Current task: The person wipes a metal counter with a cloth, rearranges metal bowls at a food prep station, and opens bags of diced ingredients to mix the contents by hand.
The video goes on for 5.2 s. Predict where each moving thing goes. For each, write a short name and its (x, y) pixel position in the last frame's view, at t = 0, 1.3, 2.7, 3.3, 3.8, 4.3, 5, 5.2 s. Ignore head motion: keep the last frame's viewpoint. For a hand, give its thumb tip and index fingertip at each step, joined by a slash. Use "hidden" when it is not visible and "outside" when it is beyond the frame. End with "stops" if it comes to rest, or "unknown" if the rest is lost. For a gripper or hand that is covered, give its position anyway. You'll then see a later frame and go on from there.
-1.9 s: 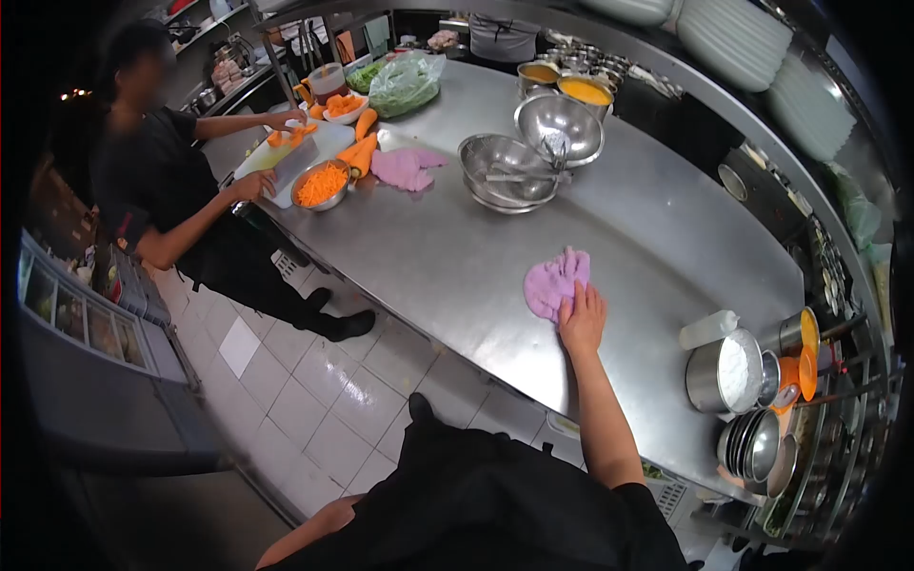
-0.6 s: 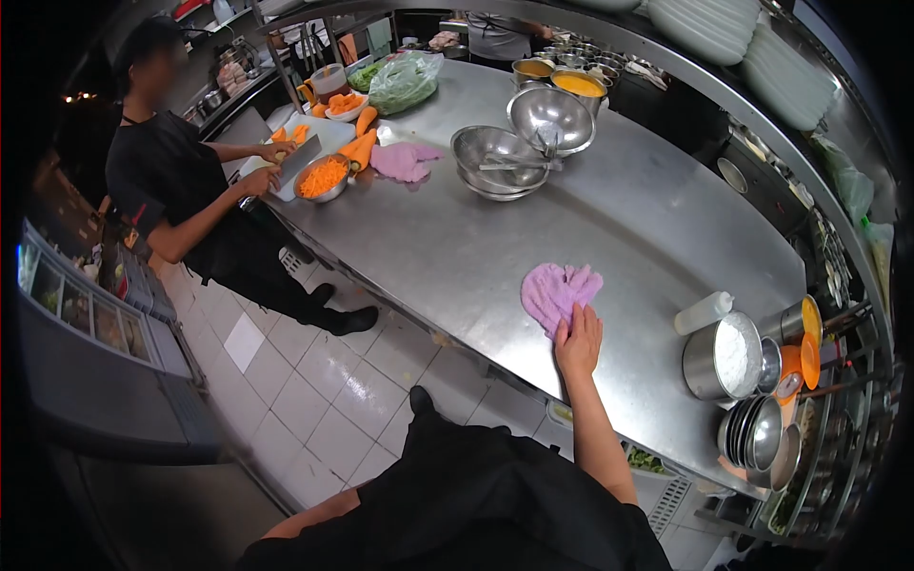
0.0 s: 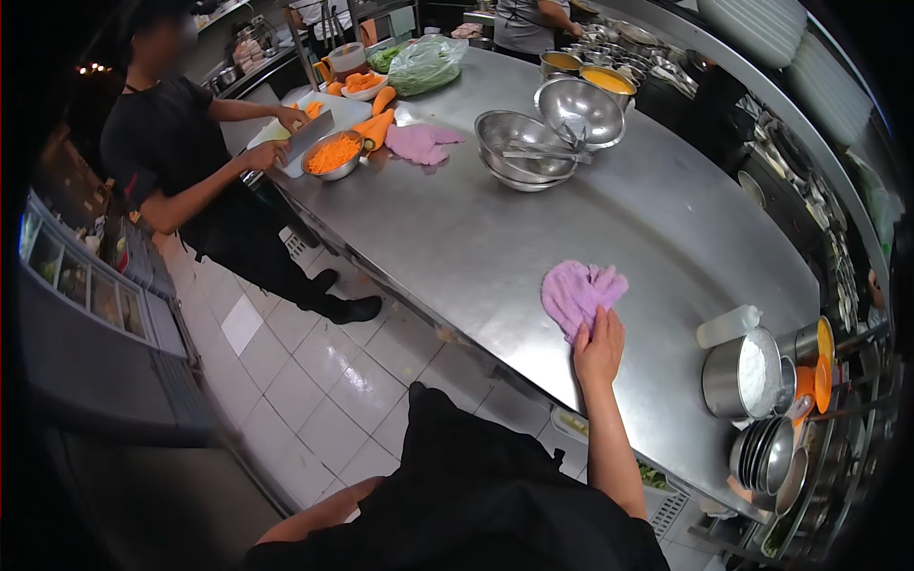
left hand: (398, 492)/(405, 492) (455, 321)/(454, 298) (226, 420)/(228, 426) (169, 322)/(172, 326) (161, 254)/(162, 260) (169, 229)/(169, 235) (231, 125)/(232, 127) (232, 126)/(230, 130)
right hand: (586, 323)/(601, 304) (589, 325)/(599, 308) (316, 323)/(322, 322) (238, 296)/(240, 301) (212, 248)/(212, 253) (202, 164)/(206, 166) (238, 83)/(242, 84) (259, 68)/(262, 69)

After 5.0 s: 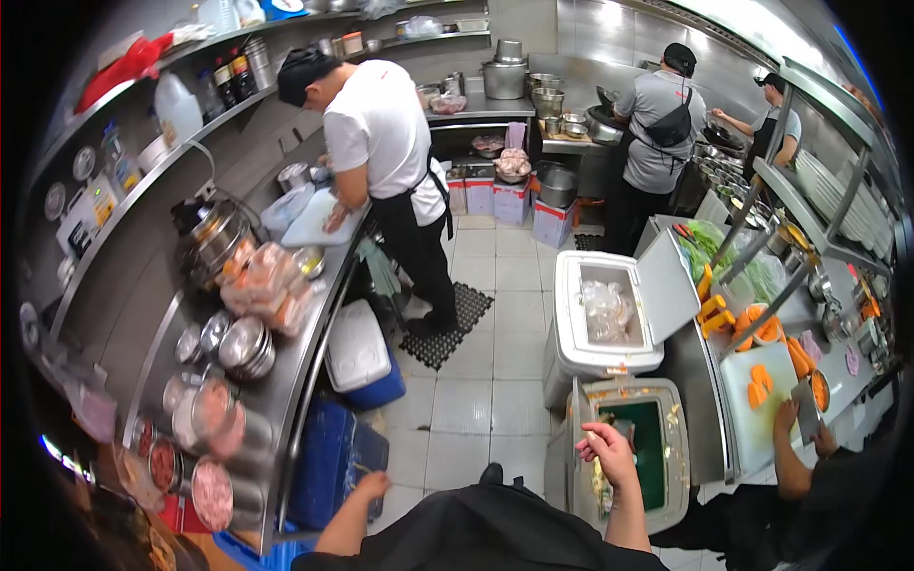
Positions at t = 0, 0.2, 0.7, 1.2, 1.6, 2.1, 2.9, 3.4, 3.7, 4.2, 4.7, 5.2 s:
clear bag of red meat pieces: (447, 104) (447, 104) (447, 104) (447, 104) (447, 104) (447, 104) (447, 104) (447, 103) (448, 100) (460, 99) (480, 97) (480, 98)
left hand: (391, 477)/(388, 477) (399, 480)/(396, 486) (421, 366)/(421, 376) (419, 129)/(413, 134) (449, 76)/(441, 80) (469, 220)/(468, 228) (441, 163)/(442, 167) (432, 118)/(431, 121) (440, 98)/(434, 97) (454, 98)/(450, 94) (472, 93)/(471, 91) (457, 95)/(457, 94)
right hand: (590, 433)/(582, 426) (561, 361)/(556, 357) (509, 248)/(507, 251) (542, 220)/(541, 225) (528, 159)/(528, 163) (492, 148)/(489, 152) (471, 108)/(471, 109) (444, 95)/(447, 91) (445, 92)/(446, 91) (461, 92)/(462, 93) (482, 91)/(483, 92) (479, 90)/(480, 87)

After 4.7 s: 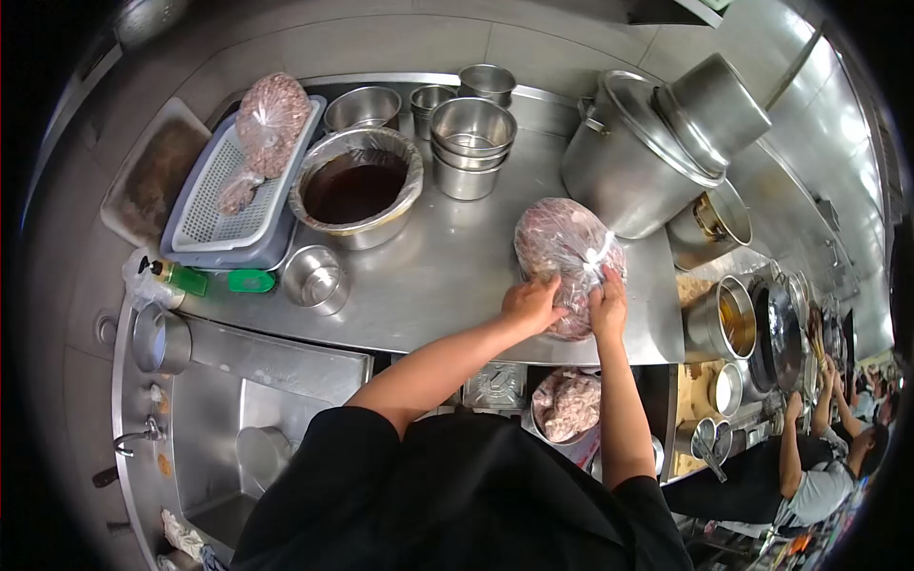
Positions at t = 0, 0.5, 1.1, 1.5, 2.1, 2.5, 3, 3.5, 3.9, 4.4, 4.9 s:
round steel pot: (473, 134) (473, 134) (471, 132) (475, 213) (469, 270) (469, 275) (478, 267) (463, 265) (469, 219) (257, 414) (245, 408)
round steel pot: (468, 160) (468, 160) (465, 159) (472, 236) (465, 285) (464, 290) (469, 257) stops
round steel pot: (466, 181) (466, 181) (463, 181) (470, 261) (466, 300) (463, 304) (462, 297) stops
left hand: (566, 310)/(556, 272) (504, 313)/(498, 288) (372, 356)/(366, 344) (412, 329)/(388, 296) (450, 344)/(398, 279) (449, 349)/(397, 282) (451, 333)/(403, 249) (442, 324)/(397, 247) (446, 294)/(374, 207) (239, 482)/(268, 434) (235, 465)/(261, 424)
right hand: (598, 284)/(599, 287) (586, 274)/(593, 248) (470, 160)/(471, 135) (447, 259)/(449, 244) (430, 340)/(439, 321) (442, 335)/(447, 319) (533, 291)/(530, 264) (521, 296)/(516, 251) (535, 256)/(541, 204) (402, 306)/(388, 282) (352, 336)/(333, 310)

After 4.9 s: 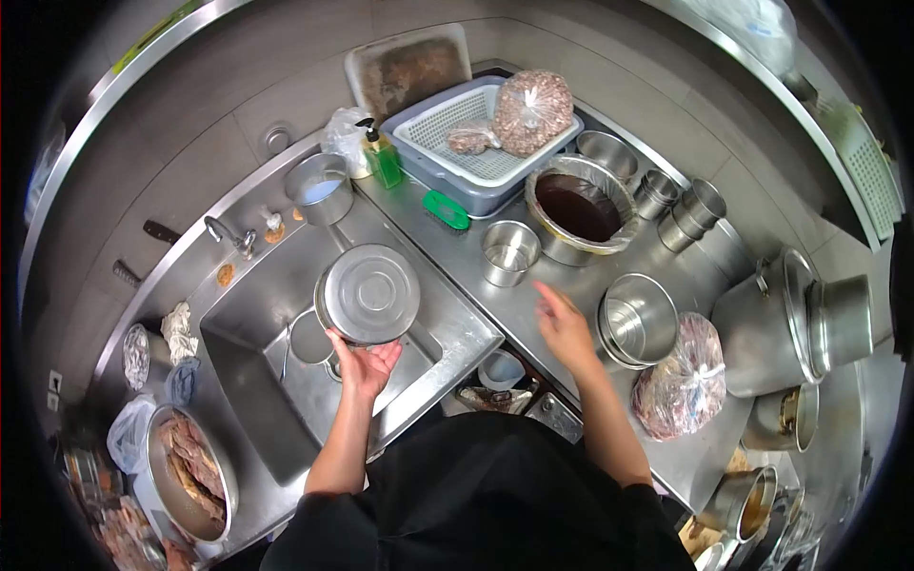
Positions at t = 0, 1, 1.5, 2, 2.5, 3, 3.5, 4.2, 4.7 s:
round steel pot: (367, 295) (487, 248) stops
small steel cup: (508, 253) (717, 264) (697, 274) (704, 260) stops
white basket nested in blue-gray tub: (478, 143) (478, 143) (478, 143) (480, 130) stops
left hand: (325, 328)/(372, 318) (483, 282)/(471, 257) (470, 258)/(466, 247) (508, 171)/(492, 164) (511, 156)/(499, 140) (604, 275)/(593, 245) (595, 360)/(598, 285) (596, 351)/(607, 285) (616, 341)/(617, 261)
right hand: (538, 311)/(538, 282) (716, 279)/(718, 282) (705, 278)/(710, 275) (696, 329)/(697, 320) (691, 387)/(690, 379) (665, 347)/(665, 343) (646, 365)/(656, 345) (645, 361)/(662, 338) (661, 350)/(686, 325)

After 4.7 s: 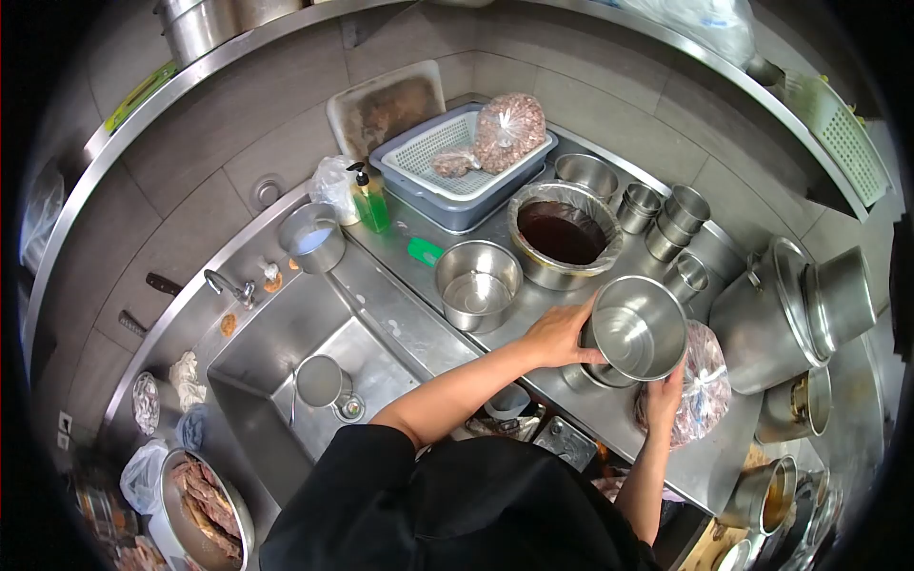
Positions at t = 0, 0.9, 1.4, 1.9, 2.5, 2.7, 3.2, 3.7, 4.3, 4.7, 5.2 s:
round steel pot: (637, 330) (334, 354) (380, 351) (559, 360) (582, 316) stops
round steel pot: (597, 368) (622, 327) (678, 281) stops
large clear bag of diced meat: (508, 131) (508, 131) (508, 131) (508, 131) (508, 131) (516, 123) (513, 127) (514, 131) (519, 104) (500, 177) (626, 411)
left hand: (605, 361)/(598, 283) (315, 389)/(344, 376) (338, 376)/(373, 370) (533, 390)/(527, 368) (523, 154)/(513, 149) (517, 126)/(501, 122) (510, 131)/(498, 127) (506, 125)/(496, 130) (504, 81)/(502, 89) (459, 127)/(462, 127) (618, 377)/(619, 377)
right hand: (653, 363)/(676, 335) (603, 359)/(608, 351) (657, 288)/(666, 270) (603, 362)/(611, 350) (591, 361)/(605, 346) (588, 363)/(605, 347) (581, 369)/(598, 349) (578, 369)/(599, 348) (584, 370)/(601, 351) (597, 366)/(607, 351) (661, 400)/(680, 388)

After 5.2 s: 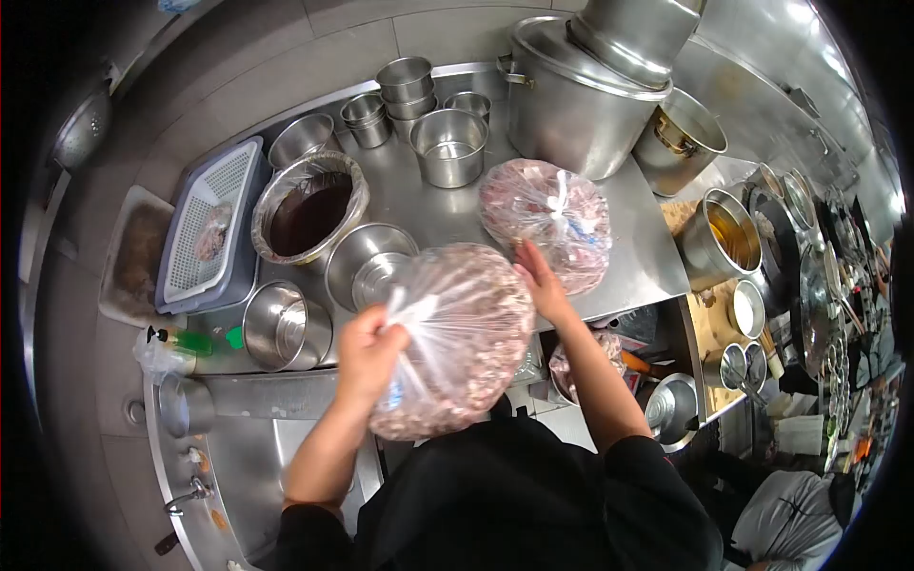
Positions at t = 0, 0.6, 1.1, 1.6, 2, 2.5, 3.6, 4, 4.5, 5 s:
large clear bag of diced meat: (451, 337) (503, 312) (493, 319) (488, 320) (494, 301) (489, 305) (477, 298) (478, 301) (480, 304) (475, 308)
small clear bag of diced meat: (213, 233) (213, 233) (213, 233) (213, 233) (213, 233) (213, 233) (210, 224) (213, 238) (150, 309) (311, 408)
left hand: (402, 324)/(407, 320) (506, 319)/(495, 293) (467, 306)/(435, 277) (462, 307)/(419, 287) (456, 321)/(415, 298) (440, 338)/(420, 317) (215, 230)/(215, 214) (192, 223)/(186, 218) (116, 301)/(112, 289) (295, 408)/(286, 393)
right hand: (514, 264)/(527, 235) (576, 303)/(561, 306) (544, 325)/(524, 319) (541, 311)/(518, 311) (536, 272)/(535, 270) (521, 270)/(538, 249) (502, 295)/(501, 268) stops

